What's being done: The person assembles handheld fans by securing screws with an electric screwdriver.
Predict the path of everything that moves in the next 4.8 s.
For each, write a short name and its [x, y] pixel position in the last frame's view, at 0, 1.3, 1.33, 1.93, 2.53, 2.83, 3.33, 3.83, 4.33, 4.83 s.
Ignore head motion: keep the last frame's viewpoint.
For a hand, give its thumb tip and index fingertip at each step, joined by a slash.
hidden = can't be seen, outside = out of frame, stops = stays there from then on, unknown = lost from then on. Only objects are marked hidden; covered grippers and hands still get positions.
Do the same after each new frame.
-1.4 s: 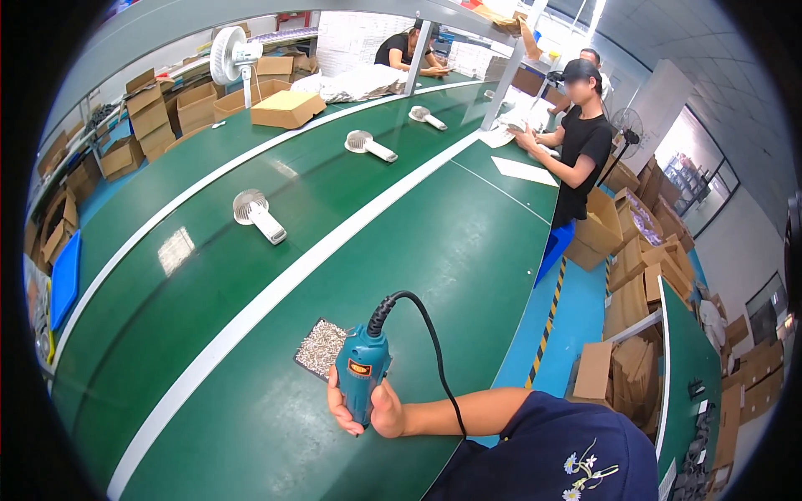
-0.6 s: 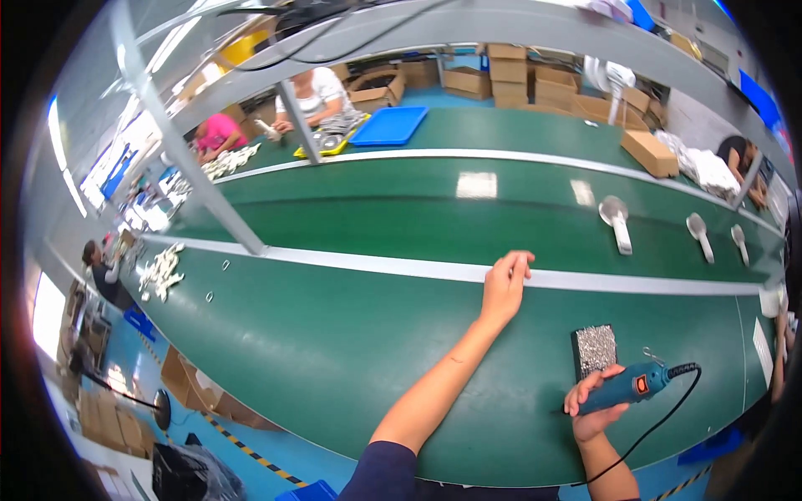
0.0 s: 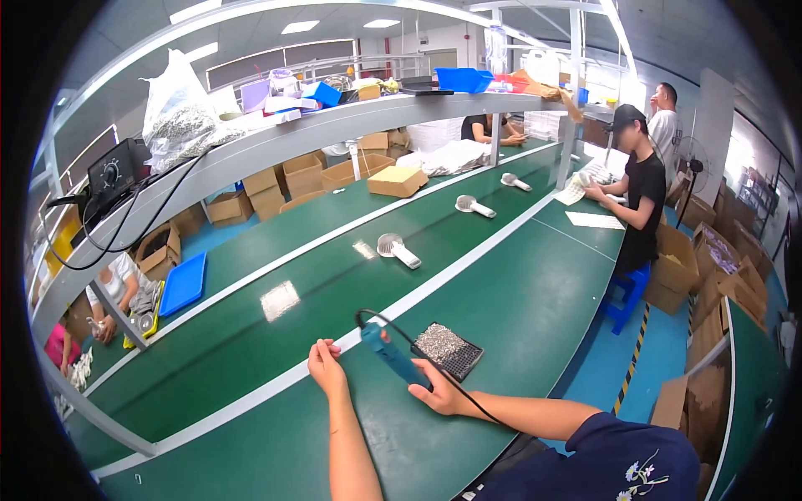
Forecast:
teal electric screwdriver: [397, 358] [328, 350] [328, 350] [335, 347] [337, 344] [340, 343] [322, 355] [317, 357] [339, 346] [322, 350]
left hand: [316, 341]/[330, 344] [323, 359]/[336, 354] [322, 359]/[335, 354] [333, 354]/[342, 348] [329, 353]/[341, 346] [333, 352]/[343, 346] [312, 364]/[329, 358] [310, 369]/[327, 363] [328, 357]/[341, 353] [315, 360]/[332, 355]
right hand: [409, 389]/[409, 360] [345, 363]/[336, 370] [345, 363]/[336, 371] [359, 354]/[352, 369] [358, 349]/[353, 367] [360, 352]/[352, 368] [341, 367]/[336, 379] [340, 367]/[335, 380] [357, 358]/[352, 374] [342, 364]/[338, 382]

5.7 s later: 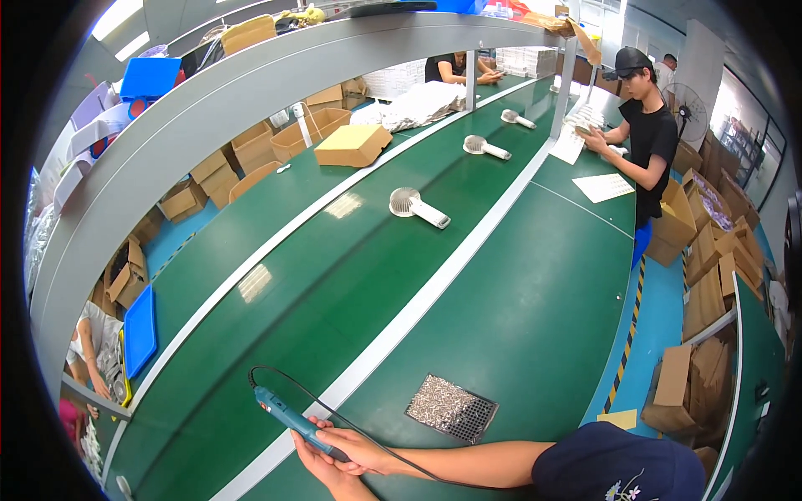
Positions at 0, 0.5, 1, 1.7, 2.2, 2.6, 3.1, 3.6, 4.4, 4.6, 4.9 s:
teal electric screwdriver: [296, 422] [296, 421] [296, 422] [297, 422] [298, 420] [299, 420] [299, 420] [303, 416] [317, 407] stops
left hand: [290, 433]/[305, 422] [290, 432]/[306, 422] [291, 432]/[306, 422] [292, 433]/[308, 422] [294, 433]/[310, 423] [292, 432]/[313, 422] [291, 432]/[312, 422] [303, 431]/[314, 419] [311, 417]/[321, 402] [311, 412]/[319, 402] [321, 410]/[320, 405]
right hand: [322, 433]/[319, 450] [321, 432]/[322, 451] [321, 432]/[324, 452] [322, 432]/[323, 449] [324, 432]/[326, 451] [326, 430]/[325, 448] [325, 431]/[325, 450] [333, 426]/[327, 438] [341, 406]/[347, 435] [341, 404]/[340, 429] [347, 407]/[333, 425]

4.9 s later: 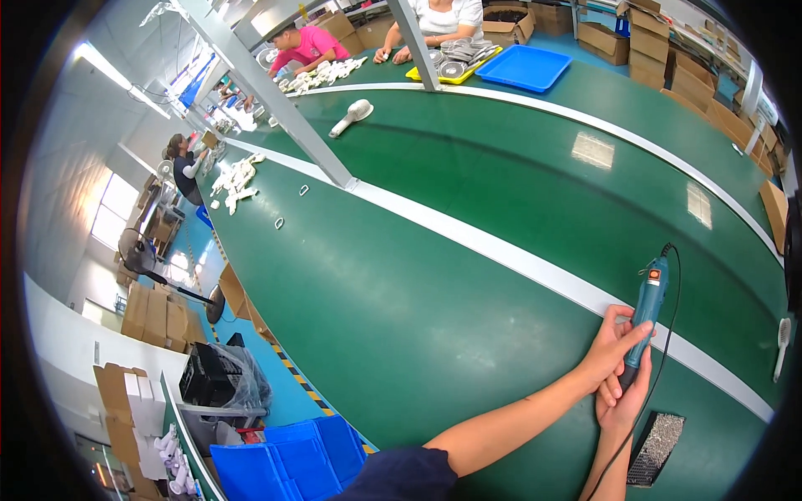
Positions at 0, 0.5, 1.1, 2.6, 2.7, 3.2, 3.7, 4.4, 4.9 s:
teal electric screwdriver: [645, 314] [637, 316] [627, 308] [639, 324] [639, 321] [639, 321] [630, 316] [630, 311] [645, 314]
left hand: [645, 323]/[635, 313] [634, 324]/[635, 313] [625, 310]/[630, 305] [636, 324]/[629, 312] [635, 322]/[629, 311] [633, 319]/[629, 312] [621, 309]/[620, 304] [619, 300]/[622, 304] [636, 311]/[629, 303]
right hand: [651, 348]/[627, 339] [636, 347]/[623, 337] [626, 338]/[614, 318] [645, 347]/[621, 348] [645, 347]/[620, 347] [646, 346]/[619, 346] [632, 342]/[613, 340] [634, 336]/[613, 337] [646, 339]/[622, 343]

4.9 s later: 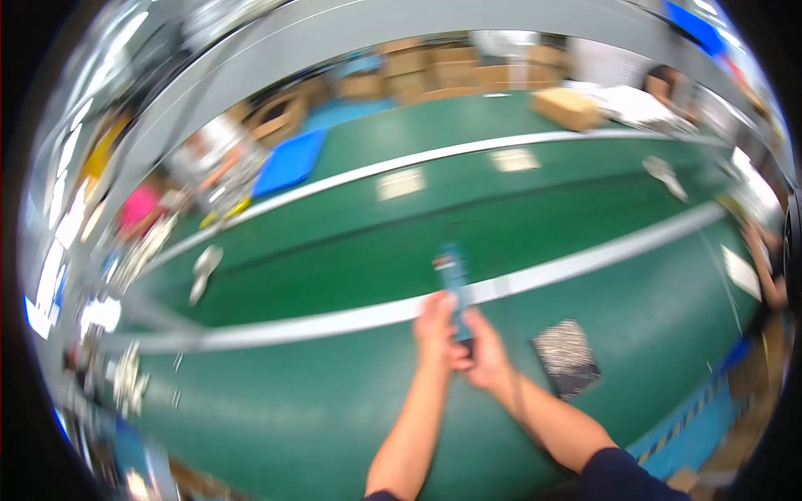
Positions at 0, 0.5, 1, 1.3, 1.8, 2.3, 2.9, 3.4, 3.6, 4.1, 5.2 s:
teal electric screwdriver: [456, 294] [490, 296] [458, 311] [462, 309] [670, 349] [655, 350] [667, 339] [669, 341] [669, 345] [670, 358] [643, 411]
white handheld fan: [204, 272] [204, 272] [208, 275] [313, 276] [515, 348] [515, 342] [534, 367] [535, 370] [537, 369] [540, 373] [514, 365]
left hand: [445, 299]/[443, 296] [238, 275]/[222, 267] [218, 282]/[219, 287] [299, 295]/[309, 285] [525, 358]/[528, 364] [538, 362]/[535, 363] [564, 406]/[558, 392] [564, 404]/[563, 395] [563, 406]/[559, 395] [562, 411]/[559, 394] [540, 371]/[545, 376]
right hand: [469, 310]/[452, 329] [502, 312]/[484, 302] [468, 332]/[455, 320] [481, 328]/[463, 309] [675, 379]/[651, 316] [662, 383]/[634, 321] [690, 350]/[661, 305] [688, 359]/[655, 306] [689, 364]/[656, 311] [685, 378]/[653, 324] [652, 442]/[644, 371]

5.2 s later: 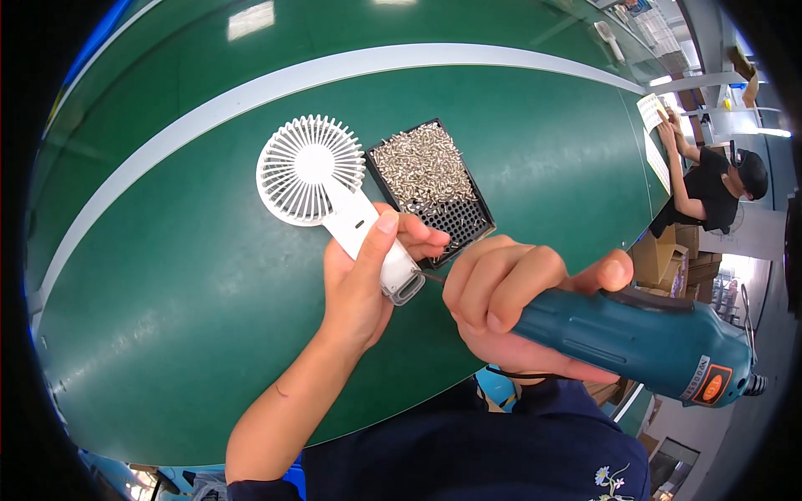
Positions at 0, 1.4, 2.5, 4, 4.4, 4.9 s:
teal electric screwdriver: [620, 338] [626, 229] [633, 233] [594, 376] [634, 276] [548, 240]
white handheld fan: [336, 200] [317, 210] [360, 211] [347, 199] [350, 189] [285, 14]
left hand: [390, 211]/[402, 220] [375, 219]/[382, 228] [444, 255]/[434, 232] [392, 210]/[405, 221] [394, 211]/[395, 195] [283, 24]/[289, 33]
right hand: [622, 390]/[642, 257] [627, 288]/[611, 165] [661, 273]/[647, 180] [557, 407]/[559, 321] [637, 323]/[639, 225] [560, 288]/[507, 192]

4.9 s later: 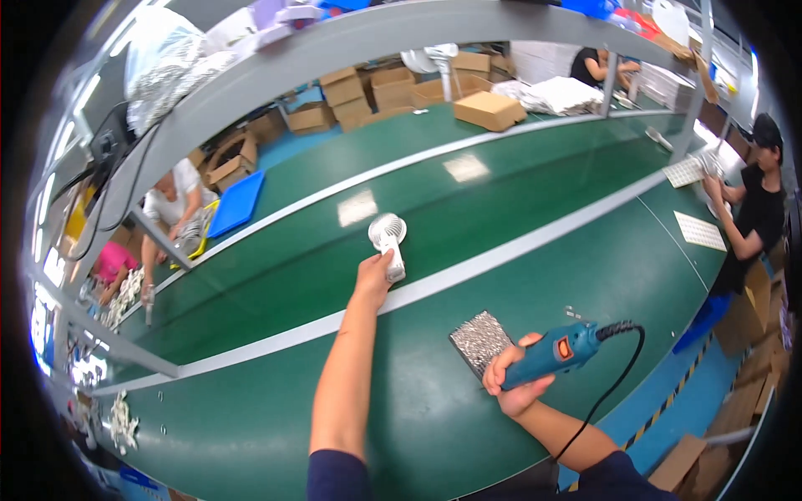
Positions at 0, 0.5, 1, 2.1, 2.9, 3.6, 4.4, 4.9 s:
teal electric screwdriver: [546, 357] [542, 376] [537, 367] [410, 439] [357, 434] [564, 281] [582, 328] [582, 325]
white handheld fan: [390, 244] [413, 228] stops
white handheld fan: [149, 304] [149, 304] [149, 304] [149, 304] [179, 315] [422, 341] [420, 336] [412, 336]
left hand: [390, 249]/[396, 252] [409, 358]/[395, 337] [241, 341]/[229, 333] [170, 333]/[158, 327] [176, 325]/[180, 327] [386, 338]/[393, 334] [444, 355]/[446, 362] [450, 356]/[447, 356]
right hand: [556, 383]/[520, 337] [551, 397]/[517, 351] [543, 387]/[522, 346] [406, 452]/[428, 414] [370, 449]/[374, 416] [583, 318]/[531, 260] [610, 356]/[551, 303] [610, 349]/[559, 297]

